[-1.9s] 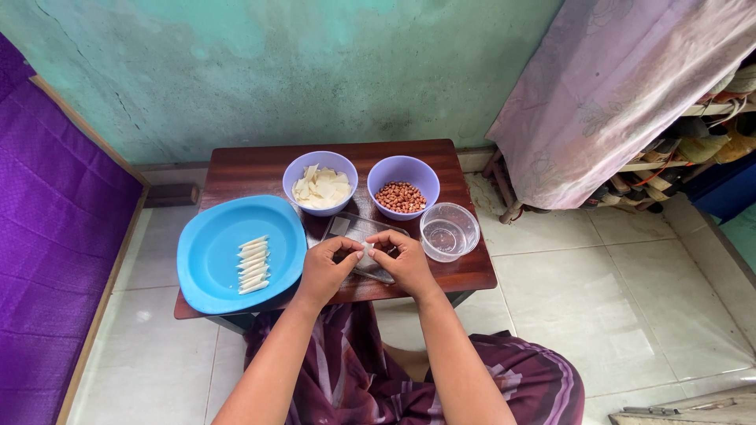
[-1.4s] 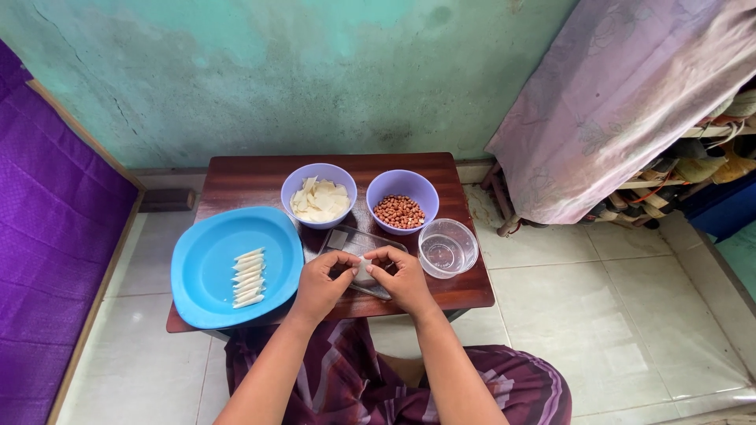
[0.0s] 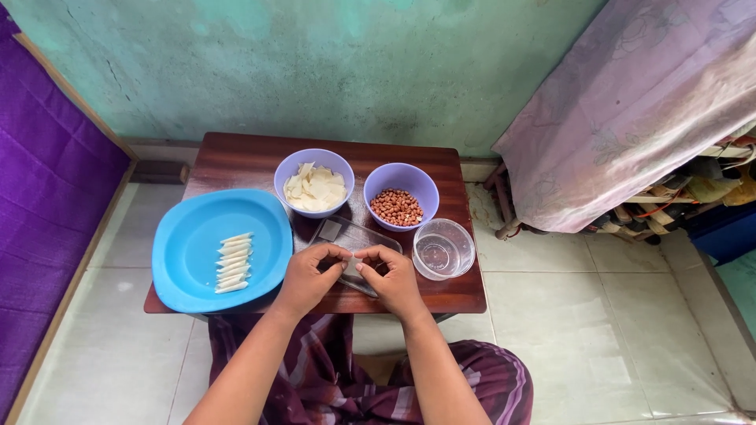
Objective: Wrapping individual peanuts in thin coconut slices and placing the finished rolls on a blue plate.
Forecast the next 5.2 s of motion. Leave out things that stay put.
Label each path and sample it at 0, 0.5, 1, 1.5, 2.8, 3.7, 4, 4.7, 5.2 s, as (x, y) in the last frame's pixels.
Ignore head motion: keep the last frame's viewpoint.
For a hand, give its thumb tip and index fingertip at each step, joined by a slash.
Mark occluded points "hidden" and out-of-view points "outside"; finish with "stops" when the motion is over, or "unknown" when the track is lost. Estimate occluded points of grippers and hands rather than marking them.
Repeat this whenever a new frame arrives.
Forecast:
left hand: (344, 267)/(349, 259) (345, 267)/(350, 258) (343, 267)/(347, 260) (346, 266)/(350, 258) (346, 269)/(358, 263) (354, 266)/(363, 257) (381, 215)/(391, 200) (392, 207)/(392, 193) (390, 206)/(391, 197)
right hand: (356, 269)/(354, 259) (357, 269)/(355, 259) (360, 266)/(358, 255) (360, 265)/(361, 249) (373, 264)/(361, 251) (378, 258)/(372, 249) (411, 219)/(407, 196) (408, 213)/(404, 197) (407, 207)/(406, 203)

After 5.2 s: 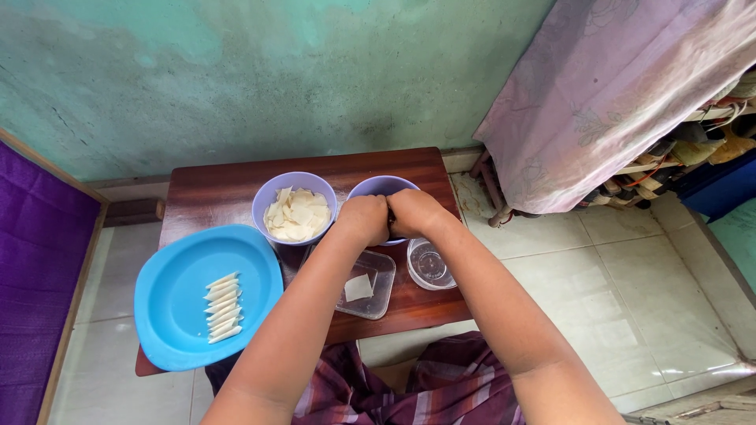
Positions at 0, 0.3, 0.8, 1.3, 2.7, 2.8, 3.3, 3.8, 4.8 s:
pinch of reddish peanuts: hidden (389, 211) (390, 197) (387, 197) (392, 210) (392, 208) (392, 216) (393, 210) (359, 319)
left hand: (377, 222)/(376, 211) (376, 224)/(377, 211) (382, 210)/(381, 210) (380, 211)/(379, 207) (378, 225)/(380, 224) (376, 220)/(378, 220) (378, 223)/(377, 226) (379, 224)/(382, 228) (355, 321)/(357, 318)
right hand: (394, 222)/(393, 217) (393, 220)/(393, 219) (395, 213)/(392, 217) (387, 213)/(391, 210) (403, 221)/(390, 220) (403, 220)/(390, 219) (392, 223)/(387, 223) (401, 225)/(384, 206) (372, 326)/(364, 314)

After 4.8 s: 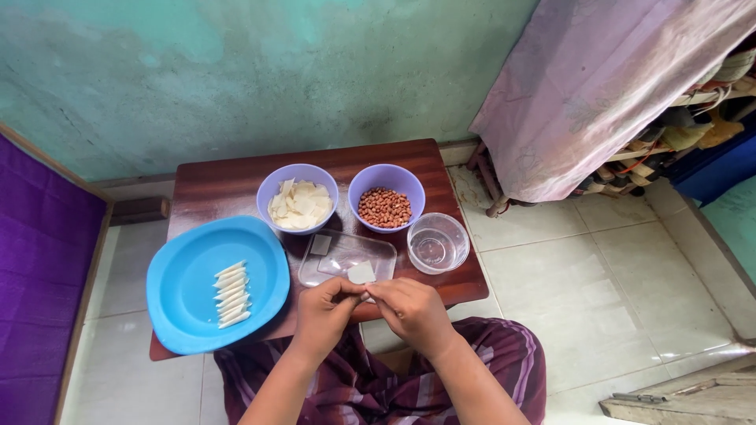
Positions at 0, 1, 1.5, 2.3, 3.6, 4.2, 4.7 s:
pinch of reddish peanuts: (365, 294) (360, 274) (358, 273) (356, 277) (359, 274) (363, 272) (366, 270)
left hand: (361, 297)/(363, 294) (359, 288)/(358, 278) (357, 287)/(354, 272) (357, 286)/(355, 282) (353, 284)/(355, 282) stops
right hand: (377, 299)/(370, 287) (361, 279)/(358, 272) (364, 283)/(359, 276) (363, 285)/(359, 277) (364, 282)/(360, 274) (367, 280)/(364, 272) (368, 276)/(365, 268)

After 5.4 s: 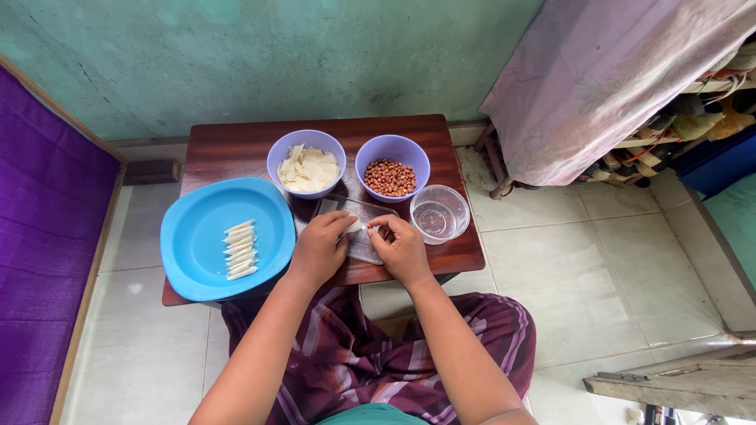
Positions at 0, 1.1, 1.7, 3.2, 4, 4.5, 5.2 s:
left hand: (348, 235)/(355, 221) (357, 242)/(356, 233) stops

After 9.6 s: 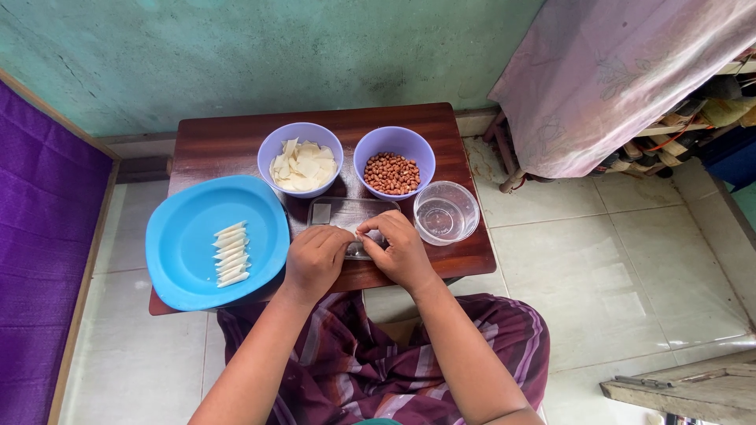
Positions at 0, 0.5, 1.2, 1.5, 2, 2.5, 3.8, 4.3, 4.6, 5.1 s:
left hand: (348, 233)/(353, 238) (350, 234)/(353, 239) (350, 233)/(356, 237) (347, 235)/(347, 235) (353, 241)/(344, 230) (353, 245)/(342, 230) (356, 244)/(351, 236) stops

